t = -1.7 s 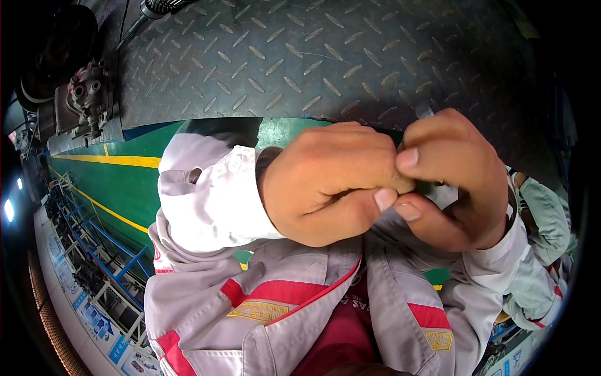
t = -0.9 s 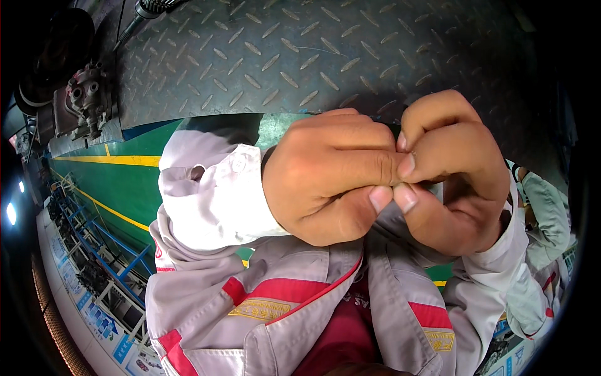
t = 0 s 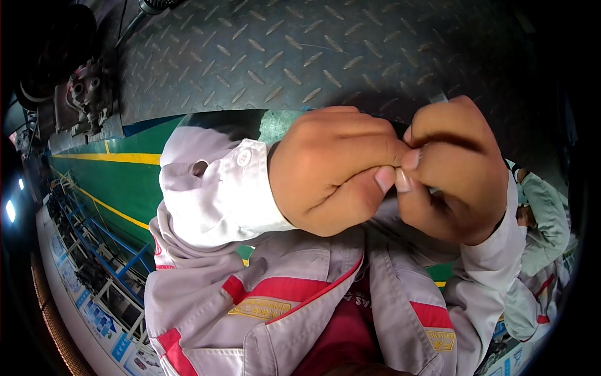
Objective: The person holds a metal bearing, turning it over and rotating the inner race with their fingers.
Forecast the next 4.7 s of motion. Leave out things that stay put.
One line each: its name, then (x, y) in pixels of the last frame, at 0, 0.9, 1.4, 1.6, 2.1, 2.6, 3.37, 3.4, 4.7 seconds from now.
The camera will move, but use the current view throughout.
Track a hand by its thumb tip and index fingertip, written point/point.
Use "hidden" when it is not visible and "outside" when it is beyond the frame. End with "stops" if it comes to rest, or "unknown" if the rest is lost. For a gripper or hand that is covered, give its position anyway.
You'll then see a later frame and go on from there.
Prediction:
silver metal ball bearing: (439, 99) (440, 94) hidden hidden hidden hidden (404, 122) (406, 122) (356, 32)
left hand: (380, 177)/(402, 167) (382, 170)/(416, 159) (384, 195)/(414, 179) (386, 197)/(412, 181) (379, 198)/(405, 183) (381, 185)/(398, 171) (400, 159)/(422, 97) (402, 160)/(423, 96) (360, 59)/(376, 25)
right hand: (404, 172)/(414, 164) (409, 162)/(418, 152) (409, 193)/(415, 165) (410, 191)/(419, 165) (402, 196)/(416, 168) (407, 187)/(418, 160) (364, 202)/(372, 177) (363, 201)/(372, 175) (373, 193)/(397, 170)

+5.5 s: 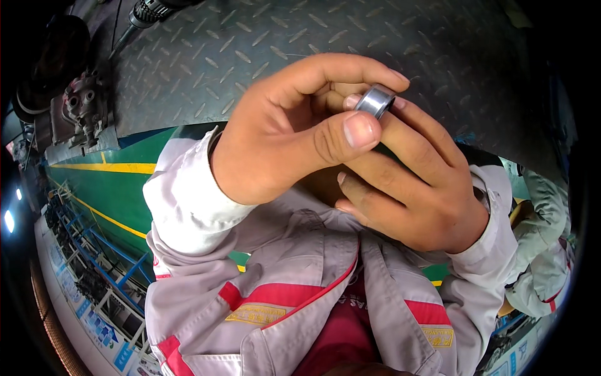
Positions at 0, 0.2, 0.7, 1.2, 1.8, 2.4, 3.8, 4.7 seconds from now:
silver metal ball bearing: (375, 103) (375, 109) (390, 137) (387, 170) (385, 162) (400, 137) (375, 169) (365, 123)
left hand: (380, 135)/(387, 80) (379, 142)/(389, 87) (383, 189)/(401, 107) (366, 225)/(406, 139) (361, 229)/(400, 144) (388, 199)/(410, 101) (354, 220)/(391, 143) (377, 152)/(364, 113)
right hand: (346, 198)/(356, 176) (343, 205)/(351, 182) (351, 216)/(347, 188) (349, 234)/(345, 207) (350, 288)/(359, 253) (364, 212)/(359, 187) (363, 222)/(358, 193) (370, 177)/(352, 161)

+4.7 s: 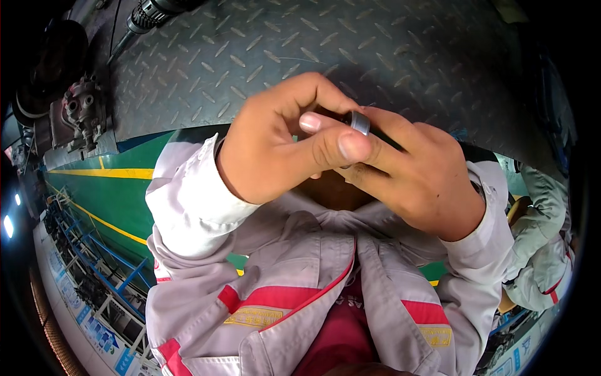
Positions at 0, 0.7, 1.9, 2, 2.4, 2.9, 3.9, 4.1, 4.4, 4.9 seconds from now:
silver metal ball bearing: (358, 123) (361, 108) (367, 175) (365, 176) (344, 150) (382, 122) (404, 143) (399, 150) (392, 159) (381, 164)
left hand: (368, 149)/(357, 113) (367, 135)/(371, 88) (350, 208)/(382, 150) (349, 214)/(382, 151) (358, 121)/(357, 127) (364, 166)/(377, 83) (352, 134)/(369, 110) (366, 172)/(381, 115) (378, 211)/(399, 126) (373, 220)/(393, 137)
right hand: (365, 176)/(347, 161) (361, 195)/(345, 174) (398, 298)/(345, 229) (423, 310)/(353, 237) (358, 208)/(339, 173) (366, 209)/(359, 173) (376, 198)/(423, 205) (398, 212)/(438, 182) (406, 210)/(424, 153) (405, 212)/(413, 157)

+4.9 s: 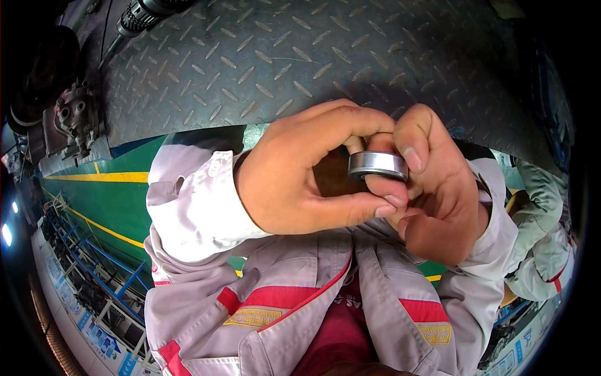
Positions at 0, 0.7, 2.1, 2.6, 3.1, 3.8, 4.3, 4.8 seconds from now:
silver metal ball bearing: (377, 165) (364, 164) (317, 100) (339, 124) (356, 140) (351, 150) (356, 172) (353, 159)
left hand: (370, 221)/(389, 137) (370, 210)/(389, 129) (345, 170)/(328, 44) (349, 195)/(358, 84) (351, 206)/(367, 107) (341, 226)/(362, 116) (346, 233)/(367, 145) (350, 225)/(358, 137)
right hand: (402, 213)/(411, 158) (390, 228)/(371, 152) (368, 150)/(340, 147) (361, 165)/(341, 159) (352, 178)/(345, 158) (376, 165)/(348, 145) (365, 179)/(335, 156) (369, 170)/(351, 147)

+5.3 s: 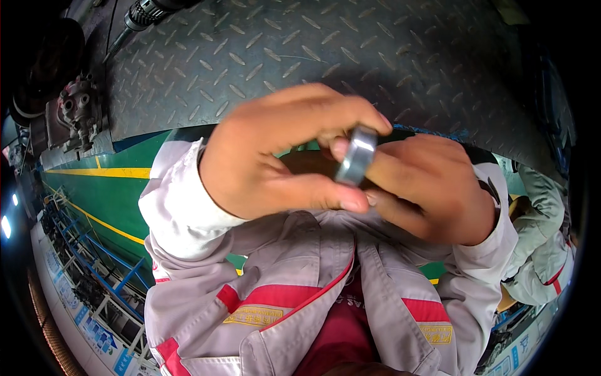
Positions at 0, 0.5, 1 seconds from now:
silver metal ball bearing: (357, 157) (354, 163) (363, 182)
left hand: (345, 232)/(360, 121) (345, 204)/(375, 134) (353, 205)/(392, 152)
right hand: (374, 196)/(344, 153) (385, 180)/(360, 157) (358, 202)/(342, 185)

